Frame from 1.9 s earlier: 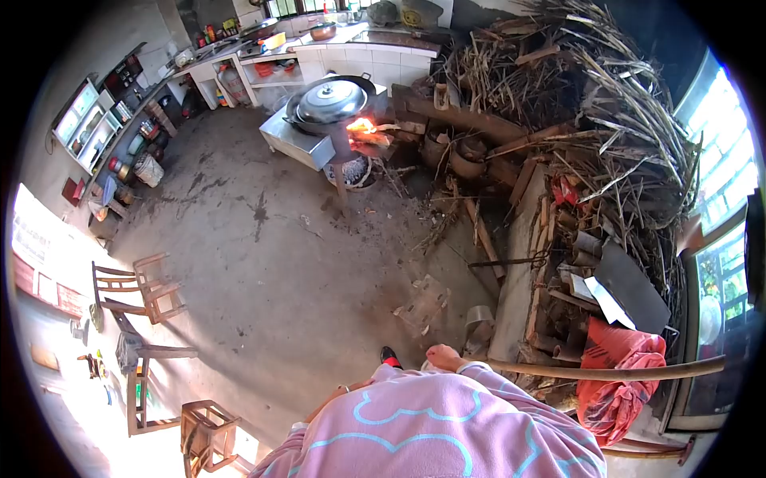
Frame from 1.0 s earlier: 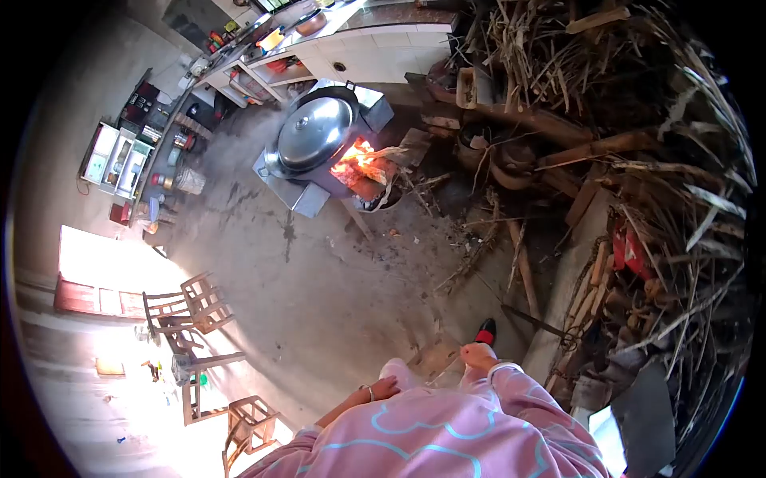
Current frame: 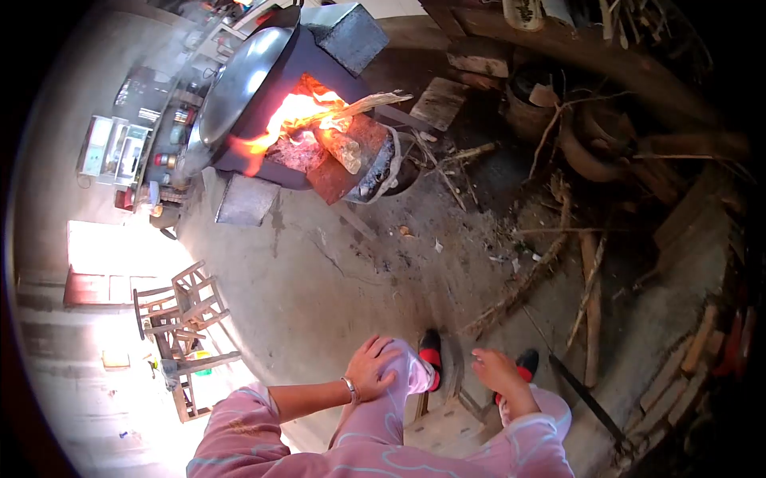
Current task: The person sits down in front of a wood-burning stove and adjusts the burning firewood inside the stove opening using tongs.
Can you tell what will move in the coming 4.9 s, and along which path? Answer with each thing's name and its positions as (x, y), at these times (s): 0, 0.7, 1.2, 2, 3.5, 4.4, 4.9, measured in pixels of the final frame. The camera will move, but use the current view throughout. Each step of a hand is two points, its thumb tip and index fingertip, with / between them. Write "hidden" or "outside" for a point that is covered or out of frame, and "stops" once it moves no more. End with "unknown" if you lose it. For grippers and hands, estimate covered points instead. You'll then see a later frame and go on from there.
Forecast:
long iron fire tongs: (582, 390) (582, 390) (582, 390) (600, 397) (530, 351) (423, 229) (401, 249)
long thin split firewood: (357, 108) (357, 108) (357, 108) (357, 108) (357, 108) (357, 108) (335, 103)
left hand: (393, 375)/(399, 353) (398, 355)/(398, 338) (395, 365)/(392, 351) (383, 366)/(378, 352) (394, 362)/(390, 346) stops
right hand: (476, 364)/(477, 356) (489, 331)/(491, 318) (601, 420)/(620, 408) (628, 435)/(642, 433) (514, 463)/(508, 457) (467, 370)/(458, 368) (426, 394)/(411, 392)

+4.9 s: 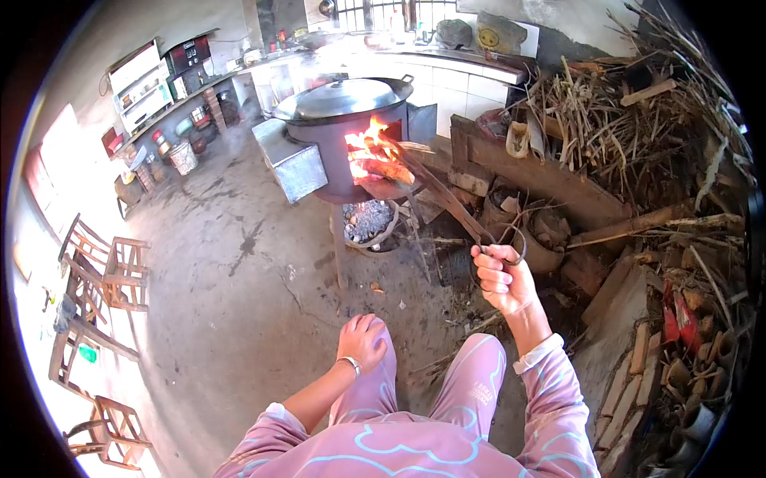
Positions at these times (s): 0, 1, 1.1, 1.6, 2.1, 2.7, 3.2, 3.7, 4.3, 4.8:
long iron fire tongs: (455, 207) (406, 171) (405, 169) (406, 174) (407, 175) (404, 164) (420, 173) (484, 234) (454, 259) (462, 284)
long thin split firewood: (407, 146) (382, 147) (381, 147) hidden hidden hidden hidden hidden hidden hidden
right hand: (494, 245)/(481, 252) (417, 180)/(403, 183) (416, 176)/(401, 181) (409, 190)/(399, 202) (416, 187)/(403, 202) (418, 169)/(405, 183) (437, 189)/(426, 199) (493, 302)/(483, 297) (457, 252)/(447, 266) (465, 305)/(470, 311)

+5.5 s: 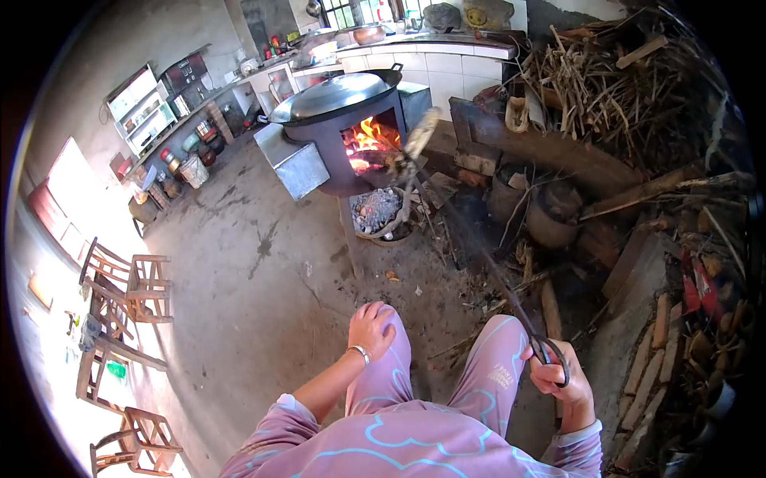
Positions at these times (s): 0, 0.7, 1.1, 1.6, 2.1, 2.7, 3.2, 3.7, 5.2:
long iron fire tongs: (493, 269) (435, 220) (410, 203) (408, 193) (437, 231) (455, 300) (425, 266) (440, 250) (430, 249)
short wooden stick: (419, 136) (355, 144) (345, 148) (348, 146) (349, 145) hidden hidden hidden hidden
left hand: (390, 327)/(391, 313) (388, 327)/(388, 312) (389, 326)/(390, 311) (391, 325)/(391, 310) (388, 326)/(388, 312) (383, 329)/(382, 313) (416, 284)/(416, 269) (436, 246)/(442, 260) (438, 269)/(442, 256)
right hand: (537, 366)/(524, 356) (476, 263)/(471, 267) (445, 245)/(447, 249) (442, 217)/(441, 231) (493, 288)/(483, 299) (495, 325)/(488, 336) (421, 280)/(411, 290) (427, 271)/(425, 279) (426, 276)/(430, 273)

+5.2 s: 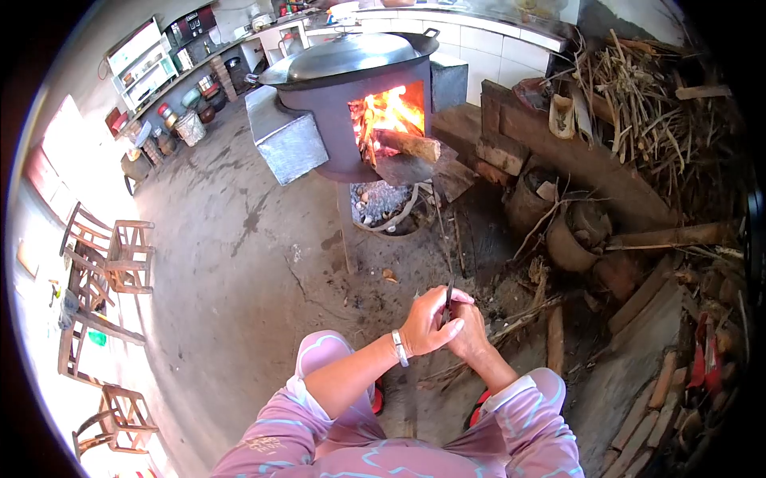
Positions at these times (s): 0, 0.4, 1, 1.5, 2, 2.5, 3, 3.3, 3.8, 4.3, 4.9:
long iron fire tongs: (450, 284) (457, 300) (440, 310) (447, 343) (460, 333) (453, 346) (456, 344) (464, 343) (444, 351) (443, 354) (453, 329)
left hand: (460, 322)/(466, 300) (463, 336)/(476, 299) (451, 336)/(458, 314) (456, 354)/(463, 345) (460, 354)/(460, 333) (469, 371)/(462, 335) (473, 377)/(464, 334) (479, 372)/(478, 331) (468, 345)/(463, 320) (465, 317)/(459, 278) (470, 327)/(462, 302)
right hand: (438, 315)/(442, 308) (433, 313)/(466, 276) (422, 322)/(484, 272) (436, 346)/(440, 318) (432, 337)/(456, 296) (447, 344)/(449, 305) (450, 331)/(451, 301) (458, 328)/(462, 295) (439, 318)/(455, 286) (433, 310)/(461, 275) (446, 302)/(480, 268)

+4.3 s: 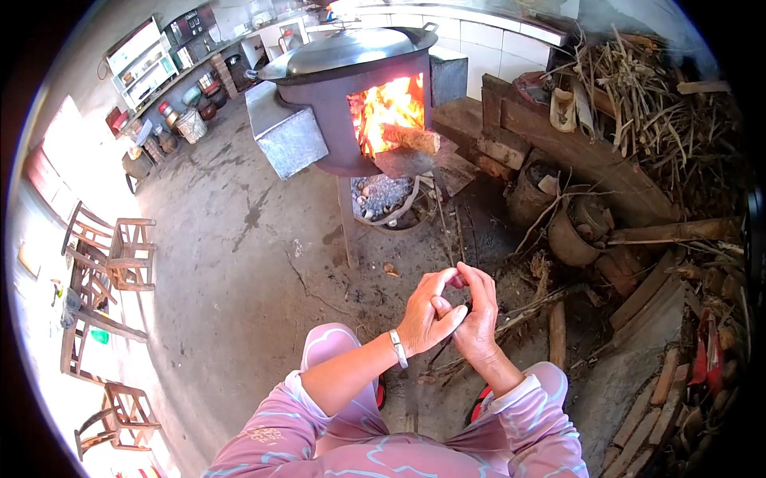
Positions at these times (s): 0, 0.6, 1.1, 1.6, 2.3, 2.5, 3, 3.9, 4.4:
long iron fire tongs: (443, 347) (453, 321) (430, 313) (455, 313) (456, 319) (447, 320) stops
left hand: (465, 310)/(458, 270) (470, 320)/(462, 294) (430, 264)/(424, 279) (455, 294)/(447, 290) (457, 300)/(448, 297) (455, 301)/(445, 299) (459, 309)/(444, 302) stops
right hand: (432, 302)/(460, 267) (446, 295)/(480, 259) (433, 315)/(435, 293) (455, 299)/(460, 281) (456, 305)/(461, 301) (453, 307)/(453, 301) (445, 305)/(449, 291) stops

